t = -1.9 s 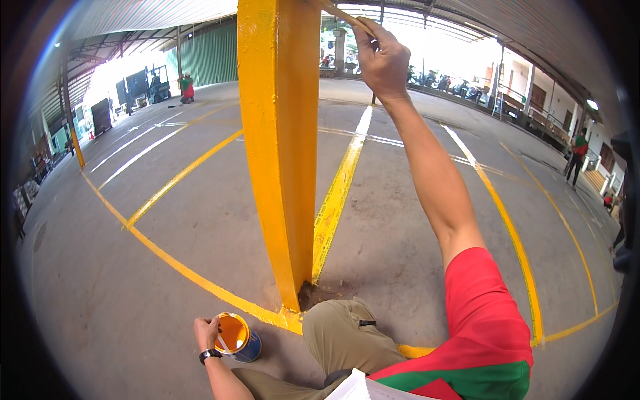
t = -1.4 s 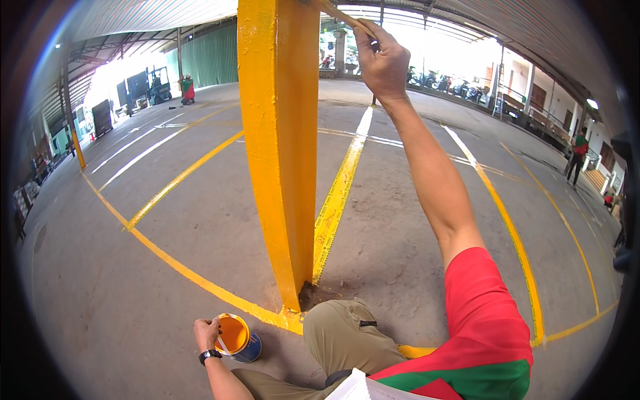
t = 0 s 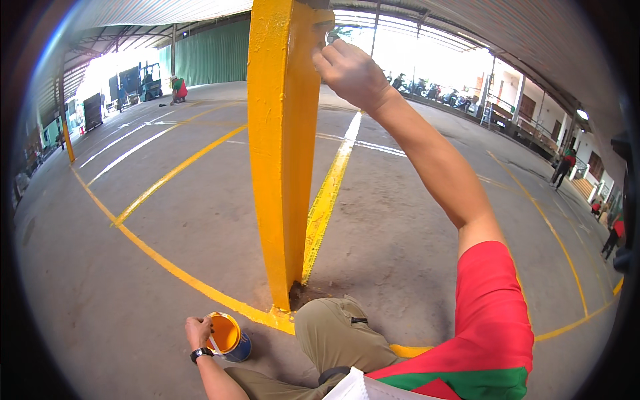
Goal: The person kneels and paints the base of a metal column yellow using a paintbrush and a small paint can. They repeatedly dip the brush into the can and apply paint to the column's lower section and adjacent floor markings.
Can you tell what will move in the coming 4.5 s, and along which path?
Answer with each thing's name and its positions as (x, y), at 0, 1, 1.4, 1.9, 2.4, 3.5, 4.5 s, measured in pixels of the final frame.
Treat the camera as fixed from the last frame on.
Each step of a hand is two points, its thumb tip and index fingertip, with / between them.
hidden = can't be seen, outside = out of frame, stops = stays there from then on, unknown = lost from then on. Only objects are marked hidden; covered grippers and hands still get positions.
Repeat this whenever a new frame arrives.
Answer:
wooden-handled paintbrush: (323, 30) (318, 28) (321, 32) (332, 30) (337, 25) (341, 61) (323, 248)
right hand: (331, 62)/(321, 54) (324, 60)/(320, 60) (344, 59)/(326, 45) (360, 49)/(340, 36) (360, 38)/(343, 28) (360, 84)/(345, 71) (340, 259)/(329, 252)

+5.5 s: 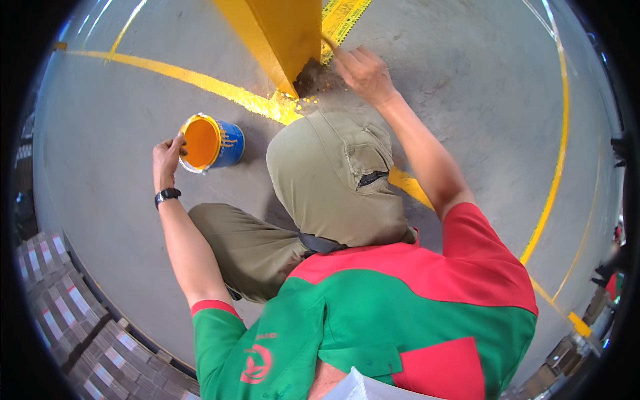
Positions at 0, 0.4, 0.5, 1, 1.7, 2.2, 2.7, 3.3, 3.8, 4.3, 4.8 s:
blue can of yellow paint: (211, 143) (211, 139) (215, 139) (249, 134) (229, 140) (230, 142) (227, 145) (221, 150) (218, 138) (183, 150) (161, 217)
wooden-handled paintbrush: (331, 44) (361, 38) (353, 49) (323, 49) (327, 64) (323, 69) (295, 9) outside hidden (334, 37) (323, 31)
left hand: (182, 133)/(183, 145) (185, 123)/(188, 136) (190, 122)/(194, 134) (221, 116)/(222, 131) (198, 132)/(202, 143) (187, 139)/(191, 149) (187, 143)/(192, 152) (187, 143)/(192, 153) (180, 133)/(189, 144) (164, 155)/(175, 171) (141, 224)/(158, 238)
right hand: (342, 54)/(336, 43) (384, 45)/(384, 36) (376, 46)/(376, 39) (332, 41)/(335, 38) (336, 63)/(334, 62) (342, 70)/(336, 70) (349, 36)/(337, 30) outside unknown

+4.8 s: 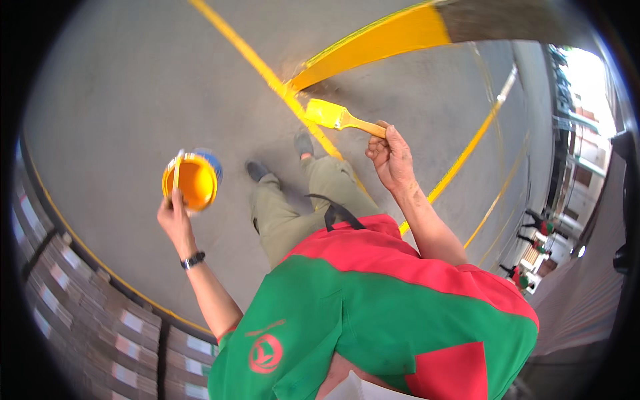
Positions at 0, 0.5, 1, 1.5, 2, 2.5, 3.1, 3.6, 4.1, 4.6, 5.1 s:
blue can of yellow paint: (193, 180) (190, 202) (226, 201) (325, 173) (405, 147) (449, 194) (465, 189) (486, 144) (497, 142) (483, 146) (504, 151)
wooden-handled paintbrush: (346, 120) (486, 145) (488, 247) (519, 211) (546, 145) (557, 83) (544, 34) outside outside (510, 5) (526, 89)
left hand: (176, 184)/(184, 195) (168, 202)/(176, 208) (187, 210)/(193, 211) (305, 168)/(300, 174) (396, 167)/(392, 170) (448, 211)/(445, 211) (468, 212)/(466, 210) (493, 171)/(493, 168) (501, 160)/(499, 159) (492, 168)/(490, 164) (510, 172)/(506, 169)
right hand: (394, 124)/(378, 121) (498, 176)/(489, 167) (485, 266)/(484, 261) (519, 228)/(518, 222) (552, 161)/(548, 155) (566, 96)/(560, 91) (554, 44)/(550, 41) (542, 5)/(537, 3) outside (516, 1)/outside (527, 65)/(519, 67)

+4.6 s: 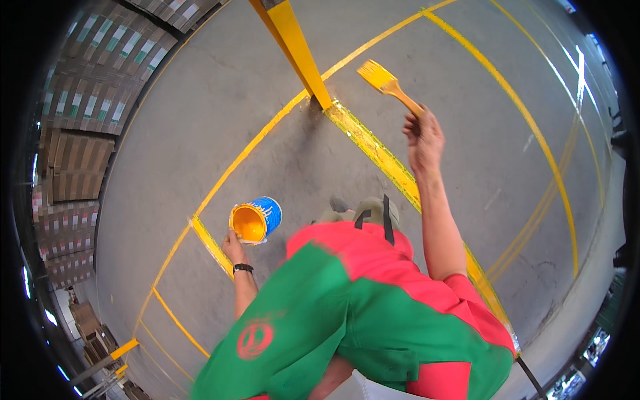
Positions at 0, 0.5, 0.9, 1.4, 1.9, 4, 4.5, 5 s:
blue can of yellow paint: (255, 220) (231, 180) (227, 135) (235, 114) (239, 110) (209, 120) stops
wooden-handled paintbrush: (393, 89) (270, 88) (229, 128) (251, 118) (263, 107) (302, 63) (303, 69) (310, 59)
left hand: (229, 229)/(235, 232) (207, 177)/(213, 185) (218, 130)/(223, 141) (235, 101)/(236, 112) (235, 94)/(235, 106) (177, 109)/(179, 118) stops
right hand: (425, 111)/(416, 105) (296, 78)/(292, 80) (231, 123)/(237, 122) (250, 117)/(258, 117) (283, 97)/(284, 102) (315, 67)/(312, 68) (314, 72)/(313, 73) (322, 67)/(319, 68)

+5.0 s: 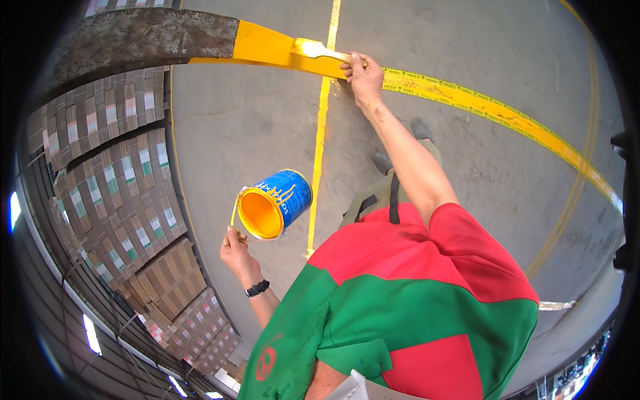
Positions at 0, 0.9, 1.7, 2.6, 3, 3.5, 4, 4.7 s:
wooden-handled paintbrush: (325, 51) (302, 33) (314, 47) (335, 53) (288, 35) (302, 44) (341, 69) (305, 53)
left hand: (228, 227)/(238, 232) (229, 226)/(239, 232) (230, 226)/(240, 231) (232, 227)/(241, 233) (232, 227)/(242, 232) (232, 226)/(242, 231) (233, 227)/(242, 232) (241, 228)/(250, 231)
right hand: (350, 52)/(345, 54) (341, 31)/(333, 32) (343, 46)/(338, 48) (354, 50)/(353, 51) (331, 36)/(323, 39) (332, 41)/(326, 42) (352, 64)/(353, 65) (324, 41)/(327, 42)

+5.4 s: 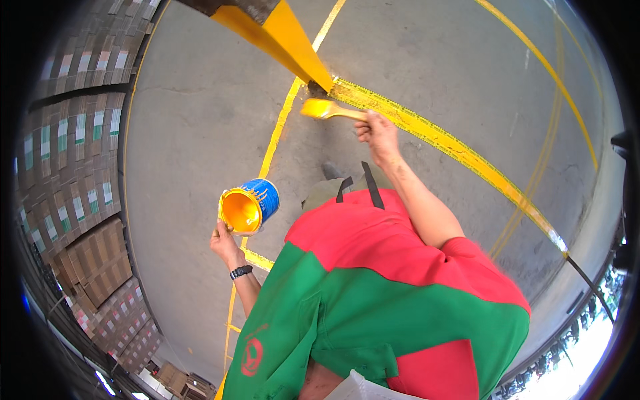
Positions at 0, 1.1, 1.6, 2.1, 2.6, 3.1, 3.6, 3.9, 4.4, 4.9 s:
blue can of yellow paint: (248, 206) (297, 159) (336, 135) (397, 90) (473, 81) (449, 58) (364, 4) outside outside outside
wooden-handled paintbrush: (335, 110) (515, 70) outside outside outside outside outside (319, 0) outside (291, 1)
left hand: (217, 219)/(224, 222) (270, 175)/(274, 180) (312, 154)/(322, 160) (400, 115)/(411, 116) (474, 99)/(479, 98) (464, 72)/(468, 75) (366, 5)/(377, 11) outside outside (314, 3)/(326, 7)
right hand: (369, 110)/(360, 112) (532, 95)/(523, 90) outside outside outside outside outside outside outside outside

